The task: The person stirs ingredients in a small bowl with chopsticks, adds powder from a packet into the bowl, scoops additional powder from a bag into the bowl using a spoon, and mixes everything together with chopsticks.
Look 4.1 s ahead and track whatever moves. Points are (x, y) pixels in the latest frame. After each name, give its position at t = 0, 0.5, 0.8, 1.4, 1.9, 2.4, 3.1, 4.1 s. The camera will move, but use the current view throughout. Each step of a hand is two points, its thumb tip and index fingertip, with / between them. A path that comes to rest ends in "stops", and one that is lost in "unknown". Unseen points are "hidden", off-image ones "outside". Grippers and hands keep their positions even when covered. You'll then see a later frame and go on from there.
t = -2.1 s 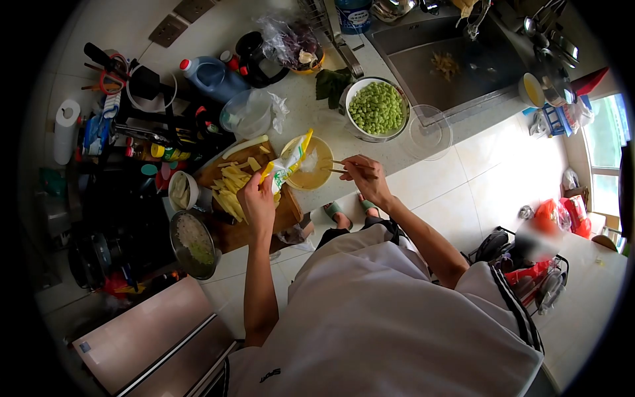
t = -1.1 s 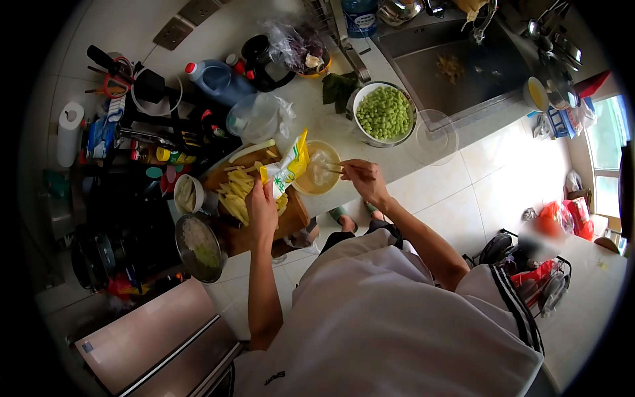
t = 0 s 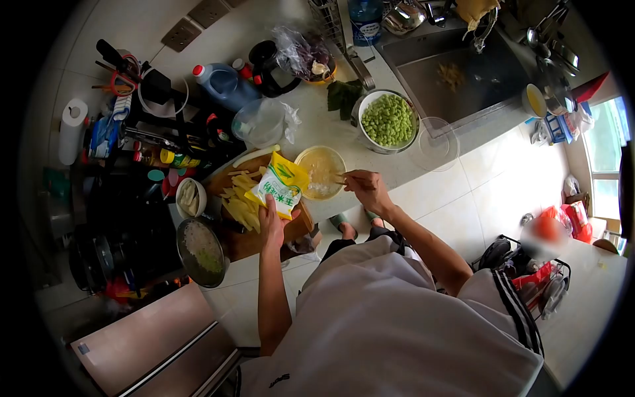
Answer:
yellow and white starch packet: (280, 186) (290, 183) (299, 175) (300, 170) (291, 172) stops
pair of wooden chopsticks: (344, 180) (344, 181) (346, 180) (342, 176) (337, 179) (335, 179) stops
left hand: (268, 194)/(275, 191) (295, 201)/(286, 191) (292, 195)/(288, 189) (289, 191)/(287, 195) (287, 189)/(285, 189) (287, 191)/(288, 190) stops
right hand: (350, 178)/(345, 177) (349, 181)/(345, 177) (352, 181)/(346, 177) (346, 177)/(342, 174) (339, 182)/(338, 180) (333, 181)/(335, 182) (337, 179)/(334, 176) (332, 174)/(331, 173)

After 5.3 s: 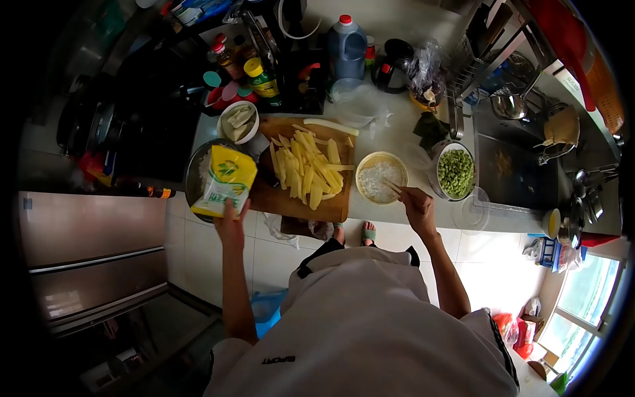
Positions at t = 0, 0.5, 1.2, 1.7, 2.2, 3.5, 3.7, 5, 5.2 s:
yellow and white starch packet: (226, 182) (225, 194) stops
pair of wooden chopsticks: (401, 192) (403, 187) (394, 194) (387, 195) (378, 192) (389, 189) (387, 180) (388, 183) (381, 175)
left hand: (229, 201)/(223, 191) (227, 221)/(205, 207) (365, 201)/(363, 195) (369, 194)/(364, 185) stops
right hand: (404, 194)/(402, 189) (405, 192)/(404, 188) (398, 198)/(394, 193) (389, 195)/(388, 191) (380, 193)/(380, 191) (387, 190)/(385, 185) (387, 187)/(386, 182) (391, 187)/(390, 184) (384, 180)/(382, 177)

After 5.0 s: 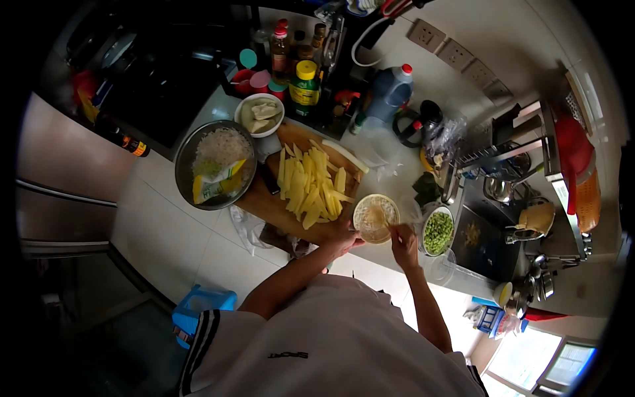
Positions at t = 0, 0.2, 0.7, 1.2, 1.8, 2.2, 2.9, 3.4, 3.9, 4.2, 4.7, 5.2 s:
pair of wooden chopsticks: (389, 226) (387, 218) (383, 220) (385, 218) (392, 227) (381, 224) (414, 211) (415, 230) (405, 195) (407, 223) (411, 197) (402, 242)
right hand: (390, 231)/(390, 228) (389, 223)/(388, 220) (386, 226)/(386, 222) (387, 223)/(387, 219) (392, 226)/(391, 224) (386, 225)/(384, 222) (425, 202)/(422, 206) (425, 225)/(420, 228) (407, 188)/(406, 190) (411, 215)/(409, 217) (421, 184)/(419, 189) (407, 235)/(400, 236)

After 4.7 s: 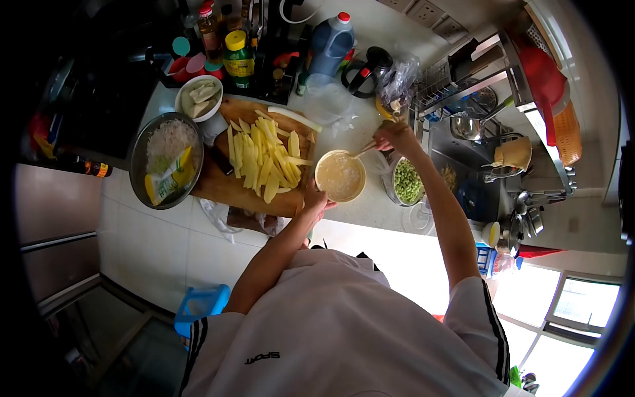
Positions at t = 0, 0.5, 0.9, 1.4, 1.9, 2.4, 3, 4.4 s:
pair of wooden chopsticks: (371, 147) (370, 197) (356, 187) (349, 190) (350, 188) (370, 183) (370, 186) (362, 191)
right hand: (379, 131)/(378, 137) (374, 188)/(368, 191) (361, 188)/(357, 183) (351, 192)/(348, 190) (351, 184)/(348, 185) (374, 167)/(372, 176) (374, 172)/(371, 179) (381, 182)/(370, 187)

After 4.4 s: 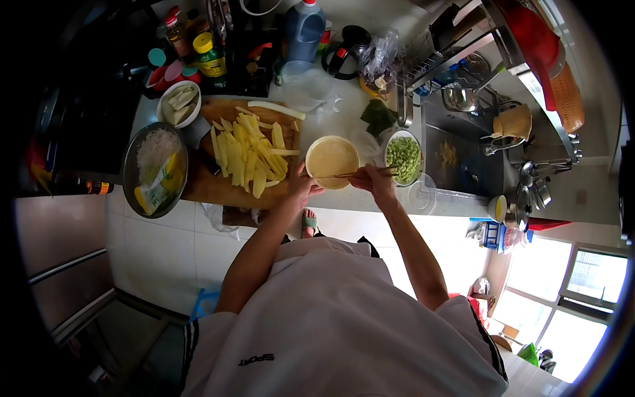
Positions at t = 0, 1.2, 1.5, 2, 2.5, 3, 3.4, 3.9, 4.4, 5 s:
pair of wooden chopsticks: (351, 176) (352, 183) (348, 178) (356, 191) (352, 185) (358, 171) (341, 188) (337, 185) (347, 178) (334, 167)
right hand: (370, 164)/(359, 171) (367, 179)/(355, 180) (365, 177)/(353, 178) (366, 184)/(356, 185) (364, 180)/(355, 181) (357, 171)/(355, 165) (338, 185)/(337, 183) (336, 188)/(334, 183) (346, 175)/(343, 173) (335, 169)/(332, 168)

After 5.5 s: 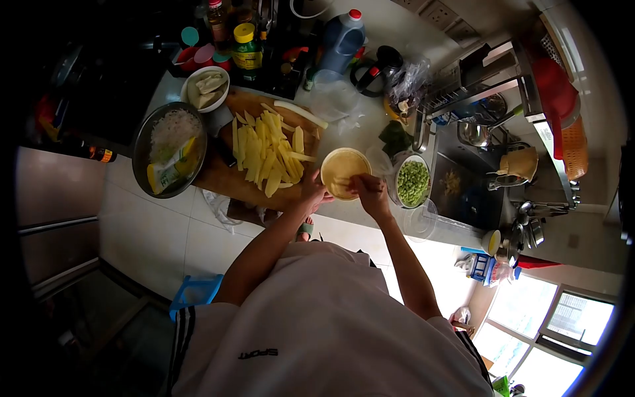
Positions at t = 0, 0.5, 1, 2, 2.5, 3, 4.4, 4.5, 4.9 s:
pair of wooden chopsticks: (356, 185) (366, 192) (362, 162) (366, 140) (385, 193) (354, 197) (368, 180) (383, 190) (372, 191)
left hand: (329, 186)/(322, 168) (331, 185)/(323, 167) (331, 185)/(323, 168) (327, 183)/(322, 162) (328, 184)/(324, 163) (329, 186)/(324, 165) (328, 185)/(321, 170) (328, 188)/(322, 174) (329, 196)/(324, 183)
right hand: (356, 179)/(353, 182) (376, 181)/(367, 185) (374, 157)/(366, 159) (372, 120)/(370, 129) (398, 185)/(391, 190) (355, 195)/(353, 189) (375, 181)/(371, 178) (394, 191)/(388, 188) (381, 185)/(371, 183)

